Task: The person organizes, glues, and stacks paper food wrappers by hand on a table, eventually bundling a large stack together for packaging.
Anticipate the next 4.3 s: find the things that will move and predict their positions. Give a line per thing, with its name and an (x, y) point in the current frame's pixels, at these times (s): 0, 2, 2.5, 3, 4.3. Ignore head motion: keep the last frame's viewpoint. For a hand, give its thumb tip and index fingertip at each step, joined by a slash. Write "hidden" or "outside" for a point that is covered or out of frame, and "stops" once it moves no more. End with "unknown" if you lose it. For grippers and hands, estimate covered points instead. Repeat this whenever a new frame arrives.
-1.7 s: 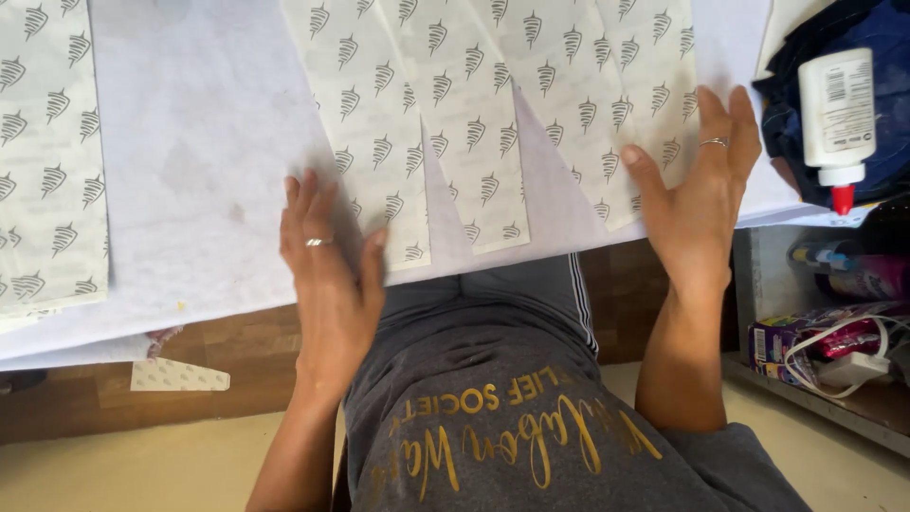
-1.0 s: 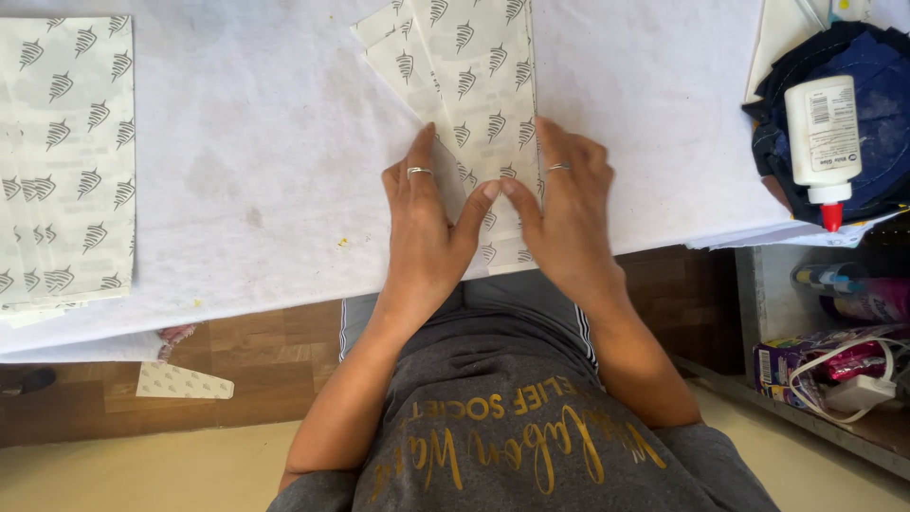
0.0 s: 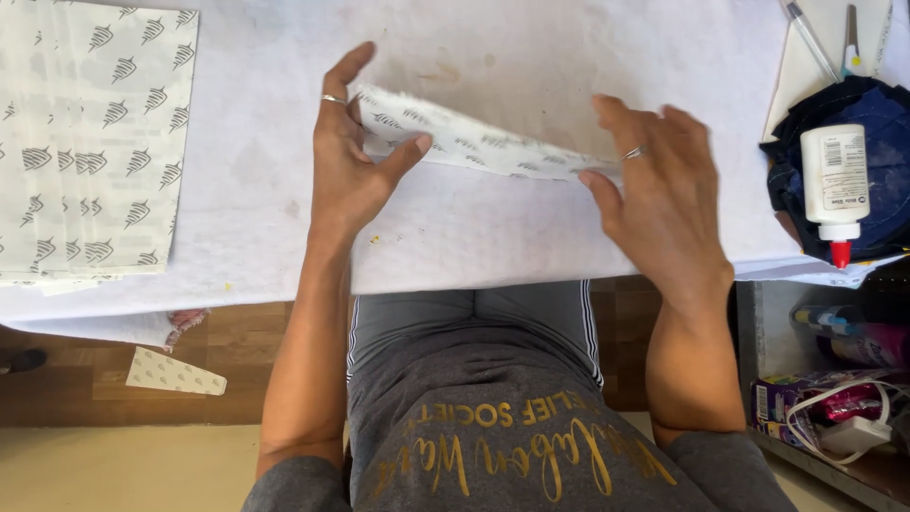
bunch of printed paper wrappers: (481, 142) outside outside stops
right hand: (588, 173)/(602, 109) outside outside (895, 180)/outside (908, 187)/outside

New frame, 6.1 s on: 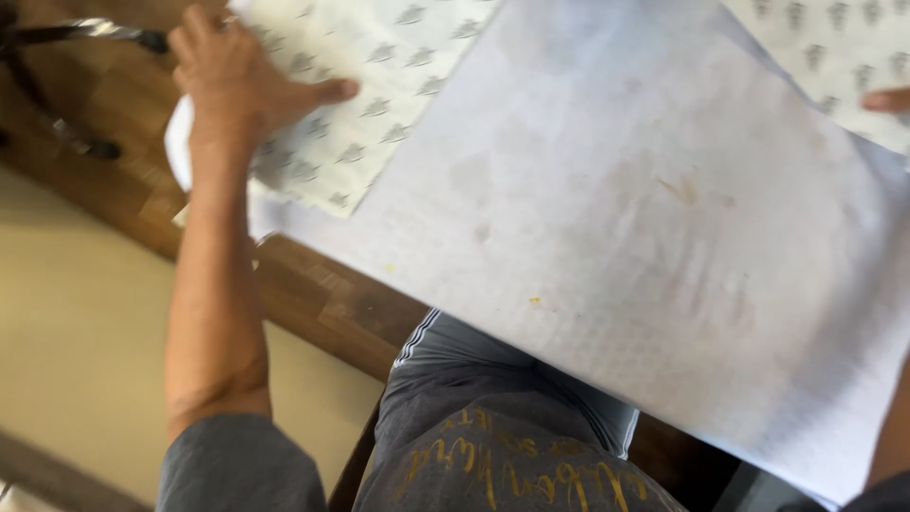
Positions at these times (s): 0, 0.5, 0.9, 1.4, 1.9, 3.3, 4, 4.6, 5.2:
bunch of printed paper wrappers: hidden (863, 146) (824, 195) hidden hidden hidden hidden hidden hidden
large stack of printed paper wrappers: (355, 85) (343, 91) (439, 128) (640, 247) (712, 244) (695, 307) (675, 306) (685, 297) (674, 292)
left hand: (362, 89)/(242, 41) (354, 108)/(250, 42) (427, 157)/(392, 102) (660, 288)/(609, 224) (722, 328)/(720, 265) (655, 357)/(662, 236) (651, 342)/(658, 224) (662, 340)/(678, 233) (634, 337)/(642, 232)

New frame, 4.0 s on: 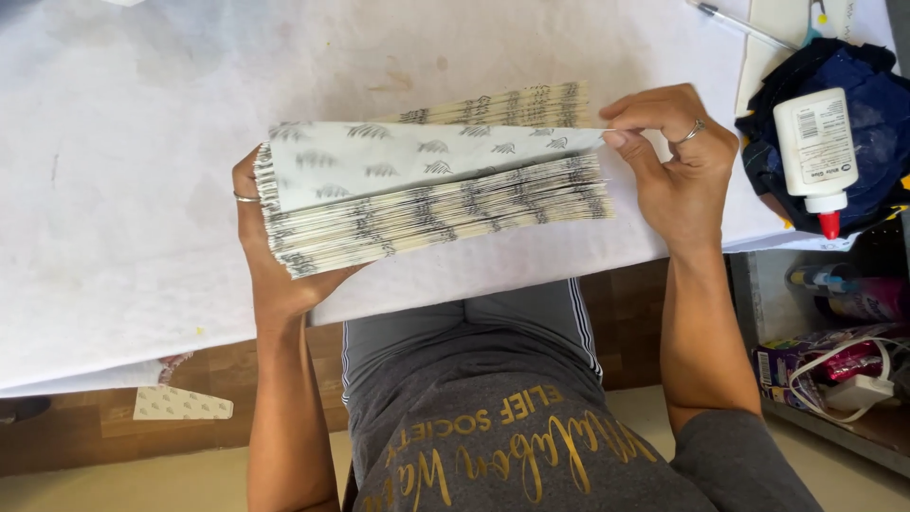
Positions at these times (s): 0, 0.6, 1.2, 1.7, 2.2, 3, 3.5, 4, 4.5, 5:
large stack of printed paper wrappers: (434, 192) (436, 178) (440, 178) (440, 175) (444, 179) (448, 176) (438, 183) (429, 179) (415, 208) (454, 180)
left hand: (373, 246)/(275, 146) (384, 236)/(290, 141) (379, 249)/(289, 160) (383, 241)/(293, 156) (378, 253)/(285, 157) (375, 255)/(289, 155) (381, 247)/(307, 161) (381, 243)/(302, 151) (357, 221)/(340, 201) (514, 293)/(428, 106)
right hand: (606, 124)/(612, 129) (678, 164)/(645, 87) (604, 146)/(614, 143) (617, 141)/(611, 138) (609, 140)/(611, 130) (624, 211)/(626, 85) (704, 121)/(628, 59) (509, 281)/(528, 124) (503, 248)/(495, 109) (569, 168)/(549, 160)

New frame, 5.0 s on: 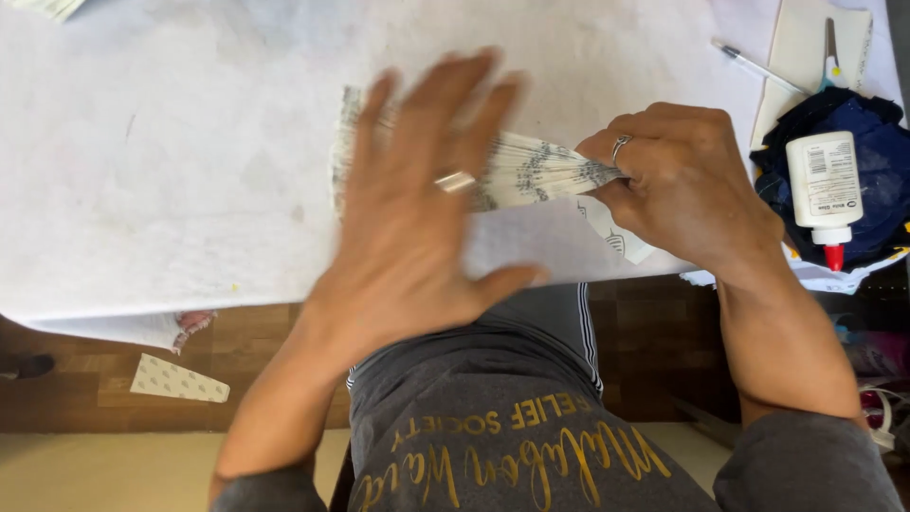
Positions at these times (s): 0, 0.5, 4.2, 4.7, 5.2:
large stack of printed paper wrappers: (491, 168) (631, 67) (609, 71) (610, 75) (619, 71)
left hand: (537, 267)/(490, 82) (574, 98)/(548, 79) (582, 173)/(513, 11) stops
right hand: (595, 167)/(579, 157) (622, 183)/(776, 41) unknown

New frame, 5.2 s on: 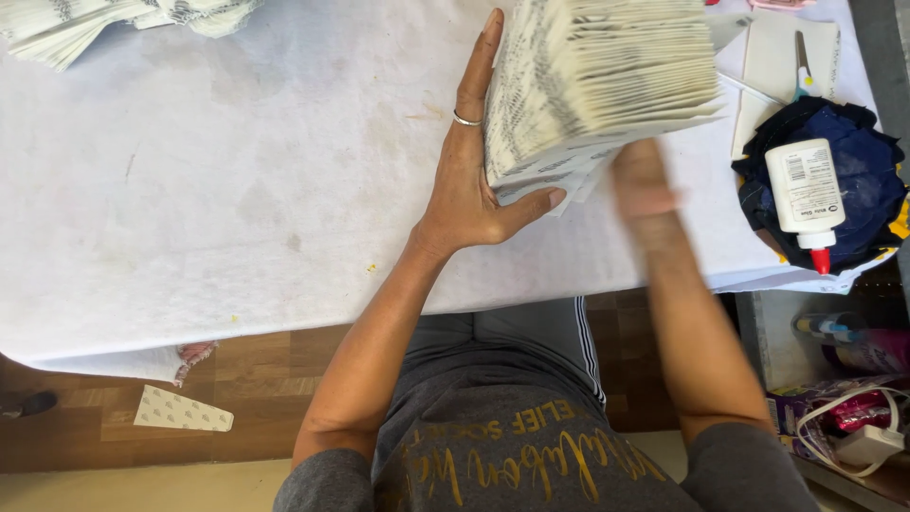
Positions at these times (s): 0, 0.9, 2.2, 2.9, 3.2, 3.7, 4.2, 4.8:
large stack of printed paper wrappers: (590, 85) (596, 90) (479, 158) (508, 181) (516, 178) (541, 178) (528, 190) (608, 170)
left hand: (566, 184)/(486, 33) (552, 153)/(520, 81) (452, 164)/(424, 159) (412, 190)/(452, 140) (459, 199)/(423, 106) (492, 210)/(451, 133) (470, 197)/(457, 158) (566, 170)/(566, 173)
right hand: (672, 117)/(648, 95) (567, 150)/(567, 109) (580, 199)/(635, 128) (590, 207)/(591, 186) (570, 225)/(582, 135) (527, 259)/(576, 123) (575, 203)/(581, 171) (641, 135)/(622, 144)

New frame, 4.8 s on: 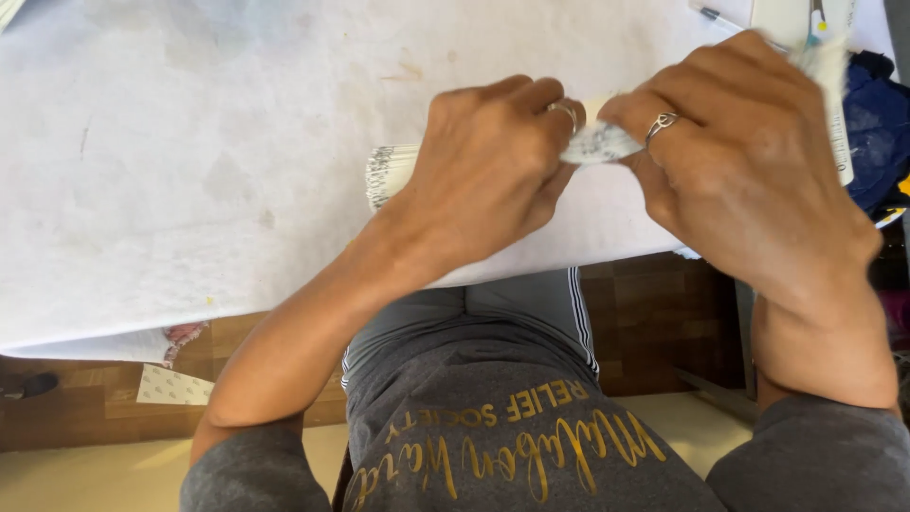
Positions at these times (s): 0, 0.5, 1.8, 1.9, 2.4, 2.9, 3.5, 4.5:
large stack of printed paper wrappers: (594, 139) (622, 95) (557, 121) (535, 115) (560, 147) (578, 146) (570, 141) (561, 140)
left hand: (549, 141)/(548, 144) (525, 118)/(510, 101) (551, 110)/(472, 144) (535, 106)/(475, 140) (595, 170)/(563, 158) (551, 114)/(518, 142) (580, 113)/(547, 149) (520, 119)/(495, 113)
right hand: (631, 99)/(610, 110) (699, 86)/(647, 53) (592, 75)/(604, 68) (584, 79)/(628, 68) (596, 116)/(589, 101) (580, 129)/(594, 93) (572, 122)/(571, 94) (590, 120)/(592, 85)

